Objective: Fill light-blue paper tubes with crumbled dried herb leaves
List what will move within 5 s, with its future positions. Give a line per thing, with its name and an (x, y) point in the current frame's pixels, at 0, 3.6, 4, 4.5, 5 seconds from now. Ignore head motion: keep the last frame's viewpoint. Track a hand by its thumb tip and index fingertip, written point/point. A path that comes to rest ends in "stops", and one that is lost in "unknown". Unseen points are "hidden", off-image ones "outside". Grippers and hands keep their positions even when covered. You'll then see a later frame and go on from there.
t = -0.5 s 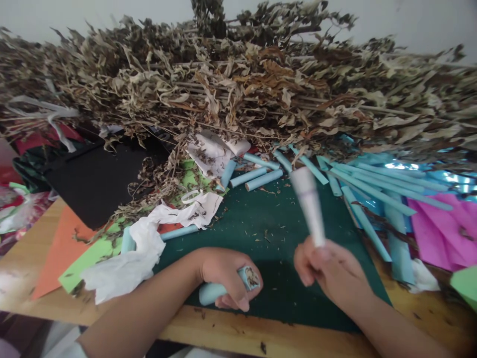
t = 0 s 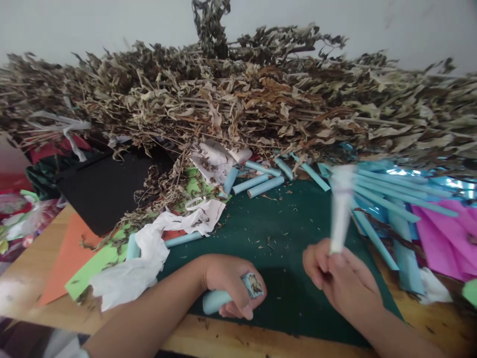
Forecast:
wide light-blue paper tube filled with herbs: (231, 294) (246, 268) (243, 283) (241, 281) (243, 288)
thin white stick: (341, 214) (314, 260) (291, 239) hidden hidden
left hand: (252, 326)/(243, 307) (260, 281)/(245, 274) (251, 285)/(249, 295) (246, 305)/(251, 290) (269, 319)/(240, 294)
right hand: (304, 266)/(304, 289) (317, 287)/(332, 307) (308, 254)/(316, 260) (249, 297)/(229, 255) (247, 300)/(235, 267)

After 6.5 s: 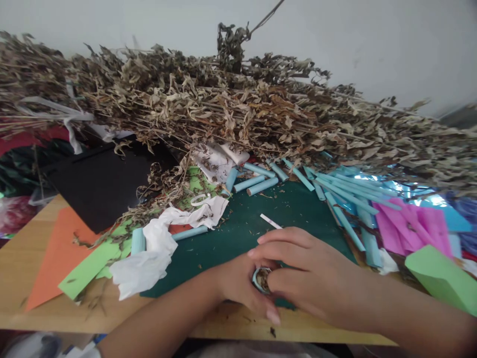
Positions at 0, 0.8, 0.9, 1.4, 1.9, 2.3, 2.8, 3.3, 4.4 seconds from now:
wide light-blue paper tube filled with herbs: (262, 279) (262, 270) (261, 268) (263, 261) (270, 250) (270, 256) (267, 259) (267, 258) (267, 264)
left hand: (283, 331)/(271, 299) (267, 321)/(271, 282) (266, 318)/(273, 271) (293, 307)/(272, 258) (280, 267)/(277, 245) (284, 270)/(274, 249) (290, 278)/(269, 252) (289, 277)/(274, 249) (283, 278)/(282, 262)
right hand: (276, 282)/(273, 291) (275, 282)/(272, 287) (275, 276)/(269, 279) (274, 266)/(270, 270) (290, 250)/(286, 258) (290, 260)/(284, 264) (282, 257)/(283, 269) (287, 256)/(283, 269) (285, 263)/(279, 276)

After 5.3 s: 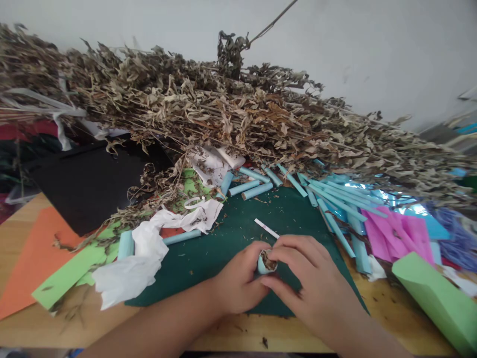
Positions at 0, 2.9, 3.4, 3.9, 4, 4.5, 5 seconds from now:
wide light-blue paper tube filled with herbs: (265, 264) (254, 268) (248, 260) (245, 240) (244, 238) (260, 233) (268, 243)
left hand: (277, 280)/(278, 261) (262, 262)/(261, 284) (248, 243)/(254, 266) (224, 214)/(237, 226) (223, 215)/(236, 224) (241, 222)/(257, 220) (240, 223)/(253, 225)

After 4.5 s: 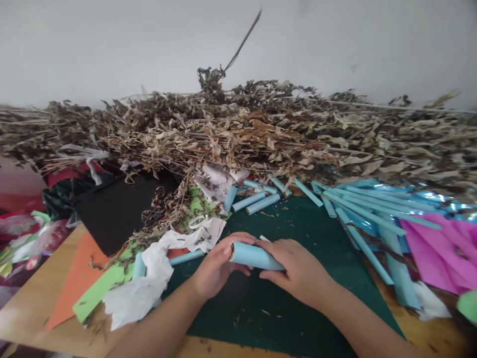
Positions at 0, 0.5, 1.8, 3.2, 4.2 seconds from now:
wide light-blue paper tube filled with herbs: (257, 257) (259, 272) (275, 319) (265, 260) (235, 272)
thin white stick: (265, 240) (265, 240) (265, 240) (265, 240) (284, 241)
left hand: (232, 248)/(251, 244) (228, 250)/(239, 253) (239, 268)/(248, 270) (232, 263)/(236, 256) (253, 275)/(249, 274)
right hand: (263, 273)/(253, 245) (271, 305)/(253, 247) outside (278, 263)/(265, 246) (304, 248)/(305, 255)

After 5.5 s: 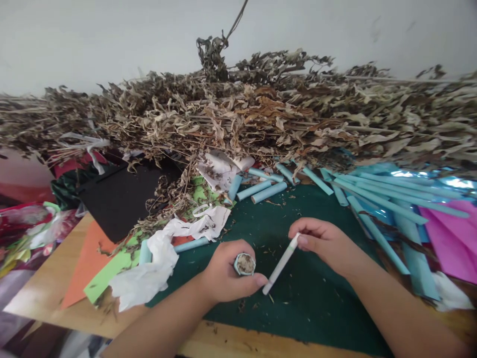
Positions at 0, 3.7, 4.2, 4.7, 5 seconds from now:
wide light-blue paper tube filled with herbs: (244, 265) (254, 267) (256, 250) (274, 263) (273, 262)
thin white stick: (282, 264) (338, 247) stops
left hand: (266, 280)/(252, 269) (264, 278)/(261, 257) (260, 270)/(250, 235) (269, 294)/(271, 265) (269, 289)/(275, 271)

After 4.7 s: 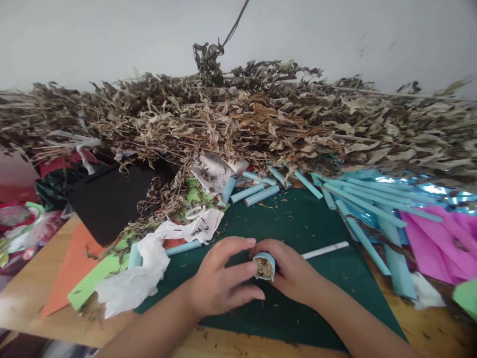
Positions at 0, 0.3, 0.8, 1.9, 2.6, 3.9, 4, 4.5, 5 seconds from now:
wide light-blue paper tube filled with herbs: (265, 266) (264, 264) (262, 261) (262, 262) (268, 249) (267, 243) (266, 244) (262, 244) (298, 207)
left hand: (259, 297)/(261, 268) (259, 292)/(265, 273) (257, 282)/(269, 264) (260, 291)/(264, 256) (257, 280)/(261, 240) (251, 269)/(261, 237) (250, 267)/(267, 240) (251, 266)/(263, 239) (250, 261)/(262, 235)
right hand: (264, 268)/(254, 257) (263, 268)/(252, 257) (260, 266)/(252, 255) (261, 268)/(252, 256) (262, 253)/(258, 242) (265, 247)/(261, 237) (266, 248)/(261, 237) (262, 248)/(260, 236) (315, 213)/(319, 192)

